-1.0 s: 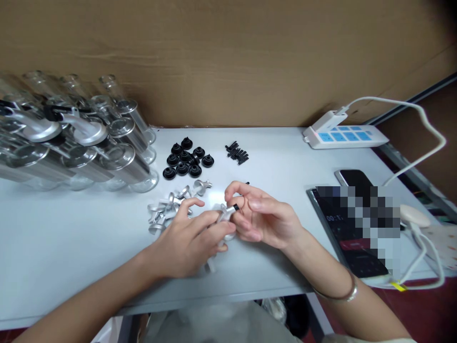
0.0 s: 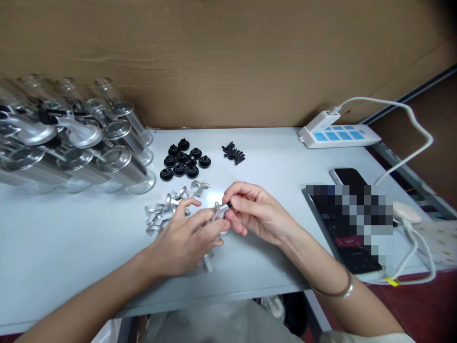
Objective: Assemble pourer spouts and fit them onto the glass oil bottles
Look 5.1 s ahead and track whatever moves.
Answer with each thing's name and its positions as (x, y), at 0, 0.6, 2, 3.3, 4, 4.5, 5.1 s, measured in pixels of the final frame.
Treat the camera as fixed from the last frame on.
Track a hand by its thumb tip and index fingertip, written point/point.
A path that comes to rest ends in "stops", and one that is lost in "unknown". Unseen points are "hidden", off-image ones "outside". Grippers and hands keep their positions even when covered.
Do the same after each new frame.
silver pourer spout: (220, 213) (219, 212) (247, 190) (242, 191) (230, 193) (224, 198) (223, 201)
small black spout tip: (229, 205) (230, 203) (266, 174) hidden hidden hidden hidden
black ribbed rubber stopper: (192, 171) (192, 171) (193, 173) (210, 196) (210, 197) (206, 198) (207, 202)
left hand: (217, 233)/(228, 227) (217, 232)/(226, 227) (190, 171)/(197, 172) (204, 202)/(207, 189) (204, 202)/(207, 190) (205, 205)/(209, 188) (207, 205)/(211, 196)
right hand: (230, 200)/(226, 202) (219, 212)/(225, 215) (256, 176)/(251, 182) (251, 181)/(248, 183) (235, 191)/(240, 193) (228, 204)/(222, 204) (226, 205)/(219, 205)

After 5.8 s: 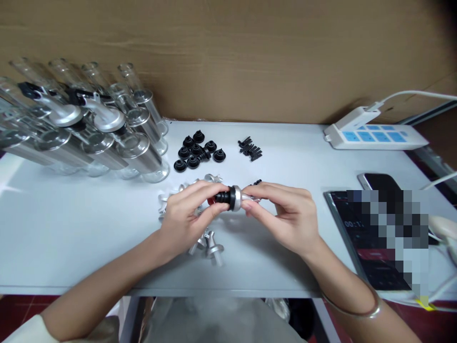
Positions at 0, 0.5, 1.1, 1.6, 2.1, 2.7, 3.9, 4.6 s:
silver pourer spout: (239, 198) (237, 199) (236, 184) (233, 188) (230, 190) (227, 197) (229, 195) (232, 188)
black ribbed rubber stopper: (226, 197) (225, 199) (231, 193) (234, 198) (231, 201) (227, 207) (230, 205) (233, 204)
left hand: (226, 201)/(232, 194) (228, 202)/(232, 196) (232, 208)/(232, 192) (231, 205)/(227, 191) (229, 210)/(226, 194) (223, 218)/(218, 206) (226, 207)/(224, 202) (233, 216)/(232, 188)
right hand: (241, 201)/(235, 204) (240, 201)/(234, 203) (239, 196)/(232, 185) (239, 198)/(228, 191) (235, 210)/(226, 193) (234, 217)/(221, 200) (233, 213)/(226, 198) (238, 216)/(237, 192)

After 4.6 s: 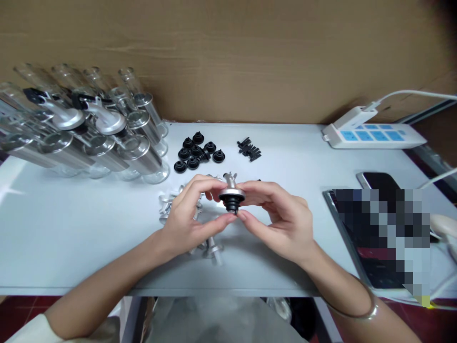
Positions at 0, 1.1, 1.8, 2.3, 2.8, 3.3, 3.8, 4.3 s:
silver pourer spout: (231, 188) (233, 186) (242, 200) (243, 200) (243, 200) (243, 200) (243, 204) (236, 202)
small black spout tip: hidden (226, 172) (237, 184) stops
black ribbed rubber stopper: (232, 203) (233, 203) (239, 215) (239, 215) (239, 216) (239, 215) (239, 216) (232, 215)
black spout flap lid: hidden hidden hidden (252, 162) (254, 164) (258, 168) (261, 164) (242, 179)
left hand: (232, 215)/(230, 187) (231, 208)/(240, 186) (236, 217)/(248, 205) (236, 218)/(248, 204) (237, 219)/(249, 204) (237, 218)/(248, 204) (234, 220)/(246, 197) (226, 217)/(239, 172)
right hand: (237, 215)/(236, 191) (241, 208)/(233, 193) (247, 174)/(243, 164) (249, 175)/(247, 166) (255, 174)/(251, 162) (268, 168)/(255, 160) (264, 167)/(256, 167) (254, 185)/(237, 176)

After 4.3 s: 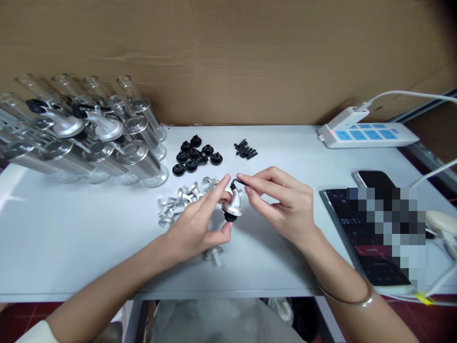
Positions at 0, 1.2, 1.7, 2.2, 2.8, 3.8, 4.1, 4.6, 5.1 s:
silver pourer spout: (233, 204) (230, 199) (232, 201) (223, 186) (228, 185) (231, 191) (231, 193) (228, 199) (227, 200)
small black spout tip: (233, 187) (225, 181) (227, 184) (213, 171) hidden hidden hidden hidden hidden
black ribbed rubber stopper: (230, 216) (227, 214) (228, 216) (224, 198) (229, 196) (231, 201) (231, 203) (228, 206) (228, 208)
black spout flap lid: (238, 181) (231, 180) (234, 184) (222, 173) hidden hidden (224, 186) (223, 189) (223, 190)
left hand: (224, 219)/(235, 175) (222, 220)/(226, 174) (222, 220)/(229, 178) (225, 209)/(212, 170) (225, 206)/(225, 184) (228, 211)/(228, 191) (226, 210)/(229, 196) (219, 214)/(230, 200) (224, 213)/(231, 203)
right hand: (250, 187)/(233, 178) (232, 228)/(230, 173) (234, 218)/(233, 182) (231, 216)/(231, 192) (235, 203)/(228, 187) (238, 208)/(224, 190) (236, 209)/(224, 193) (234, 213)/(228, 203) (233, 215)/(232, 209)

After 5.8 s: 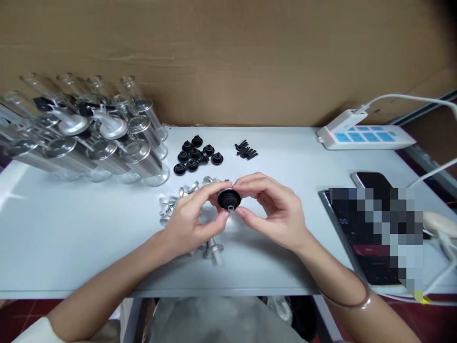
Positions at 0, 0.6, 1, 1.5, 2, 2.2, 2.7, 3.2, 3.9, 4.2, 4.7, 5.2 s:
silver pourer spout: (228, 190) (229, 192) (233, 195) (243, 188) (253, 181) (258, 180) (270, 176) (292, 170) (301, 203) (307, 210) (289, 220) (284, 224)
black ribbed rubber stopper: (229, 200) (236, 204) (228, 210) (237, 200) (246, 192) (250, 189) (258, 186) (274, 181) (283, 217) (287, 224) hidden hidden
black spout flap lid: (223, 182) (222, 175) (233, 177) (249, 172) (260, 165) (270, 162) (285, 157) (321, 149) (338, 168) (342, 178) (309, 199) (303, 209)
glass oil bottle with steel sleeve: (69, 158) (69, 158) (69, 158) (69, 158) (58, 160) (22, 161) hidden (247, 223) (248, 223) (255, 233) stops
left hand: (226, 211)/(233, 186) (224, 206)/(230, 183) (214, 205)/(239, 201) (100, 162)/(79, 138) (48, 134)/(24, 127) outside unknown
right hand: (236, 208)/(233, 194) (234, 213)/(230, 189) (241, 209)/(232, 177) (243, 187)/(231, 186) (256, 174)/(241, 176) (261, 173)/(246, 177) (272, 169)/(256, 174) (297, 165)/(277, 166) (319, 185)/(272, 192) (323, 196)/(277, 197) (305, 204)/(261, 196) (297, 215)/(265, 208)

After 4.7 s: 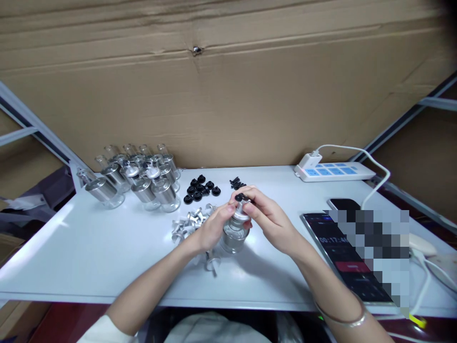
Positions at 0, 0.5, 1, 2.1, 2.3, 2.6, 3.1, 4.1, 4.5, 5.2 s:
silver pourer spout: (241, 212) (239, 214) (238, 216) (69, 187) (89, 178) (102, 174) (106, 169) stops
black spout flap lid: (242, 198) (241, 203) (240, 205) (63, 180) (80, 172) (95, 168) (99, 163) stops
glass oil bottle with steel sleeve: (235, 233) (234, 235) (235, 234) (103, 204) (113, 198) (122, 193) stops
left hand: (239, 203)/(245, 224) (237, 204)/(246, 225) (234, 208)/(244, 223) (58, 179)/(89, 185) (74, 170)/(103, 178) (89, 168)/(113, 175) (96, 170)/(107, 168) (169, 193)/(163, 180) (200, 209)/(207, 202) (214, 223)/(217, 217)
right hand: (244, 202)/(231, 204) (242, 208)/(232, 209) (240, 211)/(233, 214) (246, 201)/(236, 200) (242, 202)/(233, 202) (241, 202)/(234, 203) (239, 203)/(232, 204) (236, 206)/(230, 206) (227, 205)/(221, 206) (222, 220)/(221, 220)

